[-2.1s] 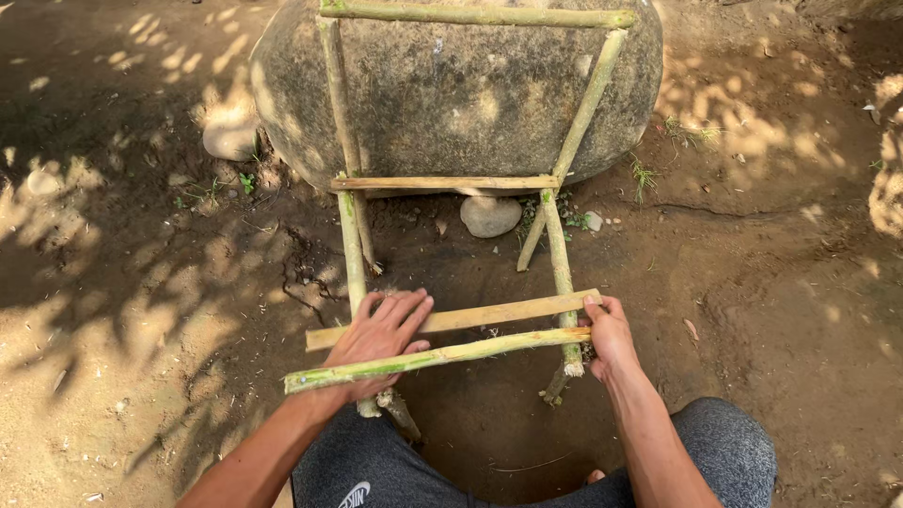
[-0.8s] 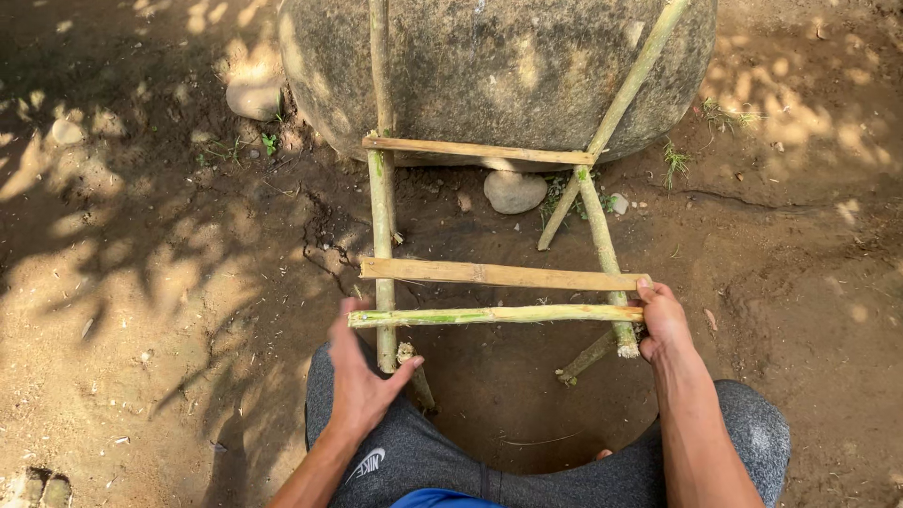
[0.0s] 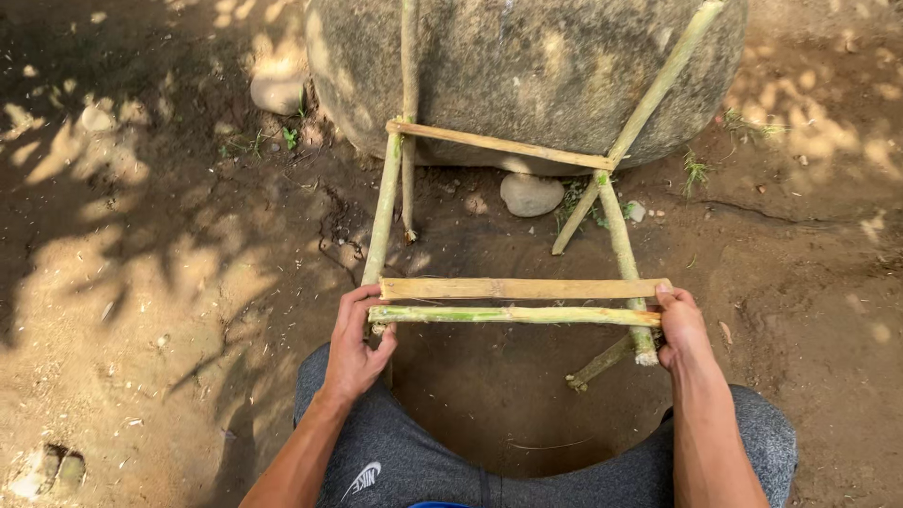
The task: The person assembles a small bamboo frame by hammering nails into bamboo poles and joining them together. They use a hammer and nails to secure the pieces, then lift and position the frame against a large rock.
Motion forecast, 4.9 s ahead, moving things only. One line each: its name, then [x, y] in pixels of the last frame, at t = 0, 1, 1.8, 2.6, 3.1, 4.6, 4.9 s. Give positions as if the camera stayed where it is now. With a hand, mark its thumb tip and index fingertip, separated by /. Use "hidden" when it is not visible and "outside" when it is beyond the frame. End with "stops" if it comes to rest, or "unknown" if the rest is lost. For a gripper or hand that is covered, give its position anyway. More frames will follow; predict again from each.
bamboo chair frame: [502, 145] [503, 148] [499, 149] [483, 151] [486, 151] [547, 157] [557, 158]
flat bamboo slat: [523, 288] [520, 299] [520, 297] [491, 293] [519, 302] [514, 307] [528, 309]
left hand: [391, 328]/[383, 302] [390, 328]/[387, 301] [388, 331]/[384, 308] [368, 322]/[359, 303] [437, 330]/[437, 305] [606, 324]/[586, 271] [633, 317]/[594, 286]
right hand: [663, 287]/[651, 293] [658, 290]/[649, 294] [657, 290]/[648, 294] [632, 288]/[626, 297] [631, 288]/[620, 298] [639, 268]/[620, 272] [639, 269]/[624, 271]

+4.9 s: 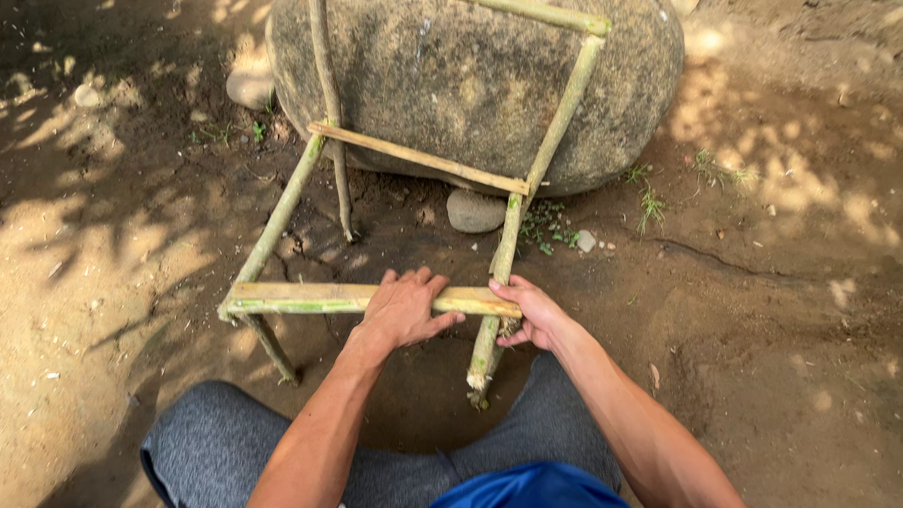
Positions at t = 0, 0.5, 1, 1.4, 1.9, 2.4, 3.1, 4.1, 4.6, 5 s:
flat bamboo slat: [370, 294] [370, 284] [368, 279] [365, 280] [369, 280] [409, 281] [510, 215] [541, 255] [530, 280] [541, 259]
left hand: [460, 320]/[441, 286] [461, 322]/[450, 320] [477, 287]/[489, 287] [474, 291]/[484, 285] [476, 294]/[482, 283] [475, 292]/[485, 290] [471, 305]/[483, 296] [460, 306]/[472, 302] [458, 310]/[470, 303] [461, 308]/[469, 319]
right hand: [493, 279]/[491, 282] [490, 280]/[489, 284] [495, 277]/[490, 282] [497, 275]/[495, 281] [488, 280]/[491, 293] [513, 267]/[517, 279] [574, 287]/[563, 286] [522, 335]/[525, 325] [523, 340]/[524, 331] [524, 312]/[494, 317]

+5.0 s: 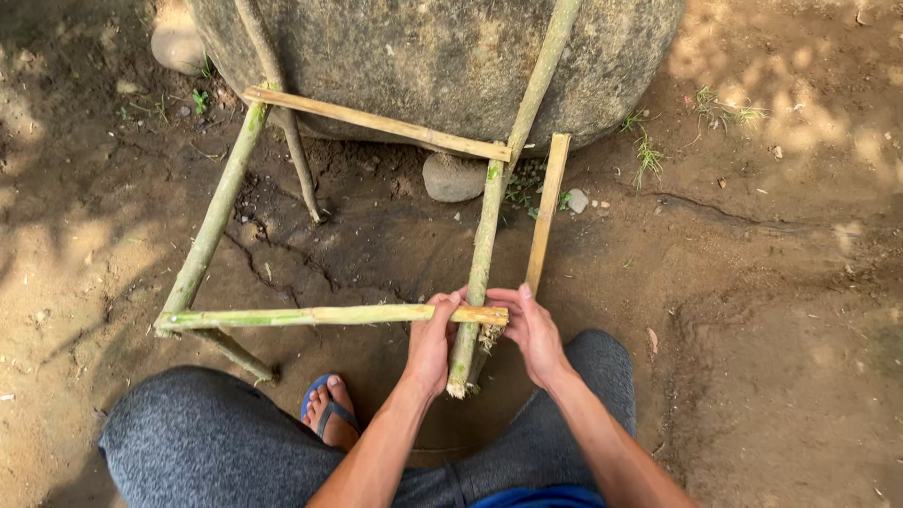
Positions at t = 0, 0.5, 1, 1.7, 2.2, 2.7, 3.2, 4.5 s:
bamboo chair frame: [378, 123] [382, 121] [388, 108] [372, 113] [352, 114] [355, 113] [340, 104] [410, 117]
left hand: [453, 295]/[463, 306] [452, 298]/[464, 297] [458, 334]/[459, 304] [460, 303]/[461, 294] [462, 291]/[477, 294] [456, 290]/[478, 304] [454, 304]/[479, 317] [335, 327]/[348, 296]
right hand: [527, 289]/[494, 294] [502, 297]/[485, 286] [499, 303]/[481, 285] [509, 314]/[484, 303] [499, 336]/[481, 307] [495, 335]/[477, 308] [500, 335]/[478, 307] [511, 325]/[507, 304]

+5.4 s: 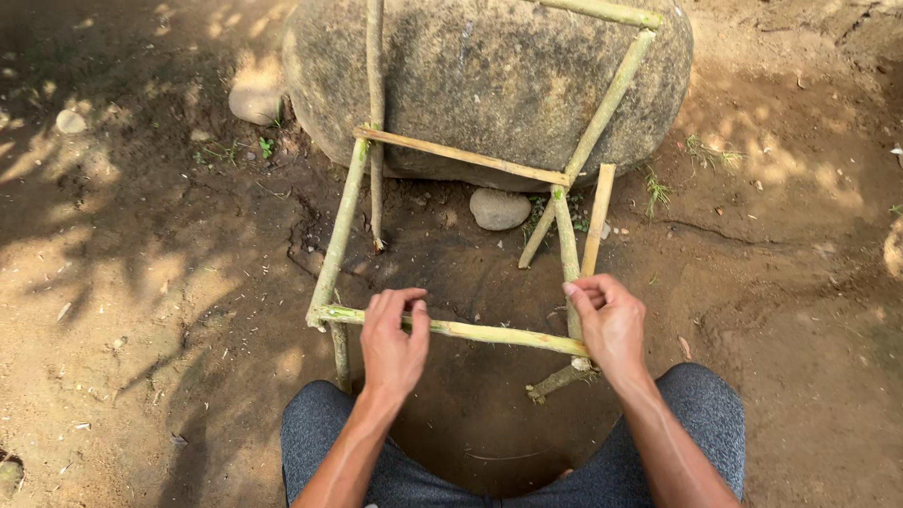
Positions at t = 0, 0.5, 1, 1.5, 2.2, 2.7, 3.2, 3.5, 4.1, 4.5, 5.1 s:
left hand: [419, 303]/[421, 293] [476, 335]/[477, 322] [506, 376]/[509, 367] [481, 371]/[486, 372] [483, 374]/[489, 370] [442, 463]/[418, 427] outside unknown
right hand: [572, 287]/[573, 286] [564, 313]/[567, 307] [552, 359]/[552, 359] [494, 398]/[492, 396] [496, 404]/[485, 401] [500, 437]/[490, 407] outside outside outside unknown

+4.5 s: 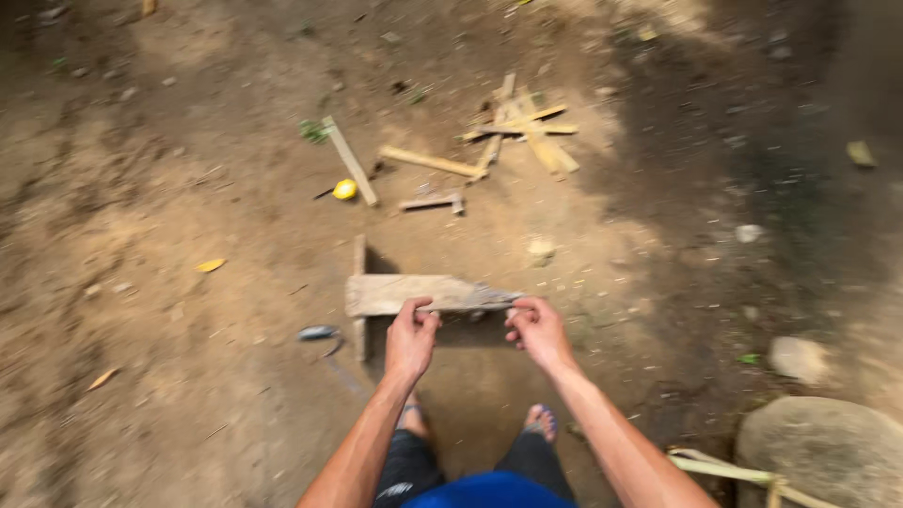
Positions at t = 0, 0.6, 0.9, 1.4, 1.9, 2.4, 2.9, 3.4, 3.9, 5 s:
short green bamboo pole: [350, 161] [350, 161] [350, 161] [350, 161] [350, 161] [350, 161] [350, 161] [365, 136] [390, 149] [389, 143]
claw hammer with wooden handle: [433, 203] [433, 203] [433, 203] [433, 203] [433, 203] [433, 203] [433, 203] [424, 202] [409, 182] [389, 154]
left hand: [433, 317]/[429, 301] [322, 256]/[320, 243] [312, 189]/[312, 178] [268, 88]/[273, 77] [234, 39]/[249, 34] [304, 68]/[327, 54] [349, 132]/[365, 127] [365, 126]/[369, 121] [395, 134]/[393, 139] [391, 130]/[397, 134]
right hand: [513, 313]/[514, 304] [416, 261]/[421, 251] [412, 208]/[418, 200] [380, 135]/[393, 132] [311, 103]/[325, 109] [375, 119]/[387, 128] [423, 171]/[434, 178] [424, 179]/[423, 191] [411, 161]/[417, 167] [418, 173]/[421, 175]

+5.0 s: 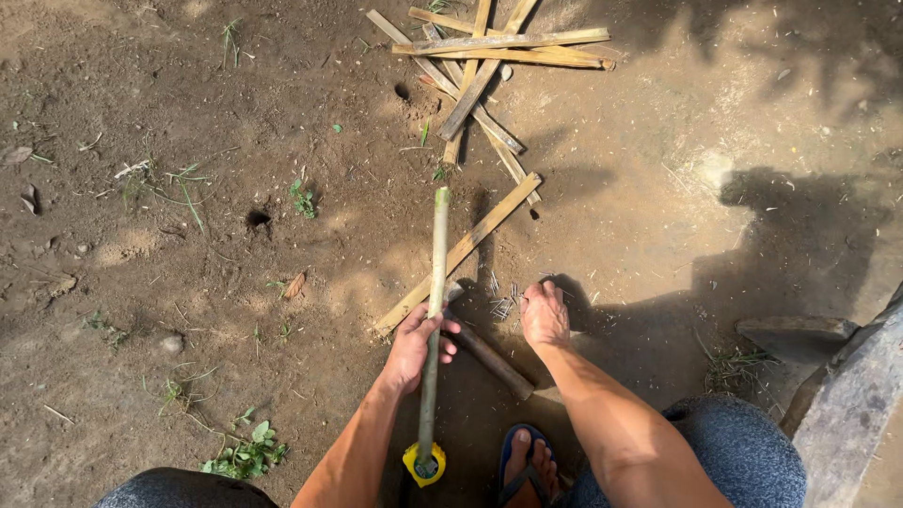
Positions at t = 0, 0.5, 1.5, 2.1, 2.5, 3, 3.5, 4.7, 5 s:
short green bamboo pole: [433, 325] [437, 320] [445, 321] [520, 298] [528, 286] [534, 290] [561, 250] stops
claw hammer with wooden handle: [484, 350] [494, 354] [496, 353] [487, 355] [474, 344] [474, 344] [479, 352] [479, 357] [462, 344]
flat bamboo slat: [460, 251] [460, 251] [460, 251] [460, 251] [461, 244] [463, 249] [465, 237] [383, 195] [365, 149]
small metal nails: [505, 303] [474, 306] hidden hidden hidden hidden hidden hidden hidden
left hand: [437, 317]/[446, 306] [457, 315]/[457, 319] [461, 313]/[460, 323] [500, 300]/[501, 290] [423, 294]/[404, 278] [436, 318]/[418, 315] [450, 316]/[433, 317] [445, 252]/[456, 256] [427, 220]/[436, 225]
right hand: [526, 301]/[529, 299] [477, 303]/[474, 303] [483, 306]/[476, 304] [515, 278]/[517, 284] [519, 282]/[534, 273] [488, 313]/[507, 286] [504, 306]/[508, 301] [472, 236]/[470, 234] [474, 205]/[484, 204]

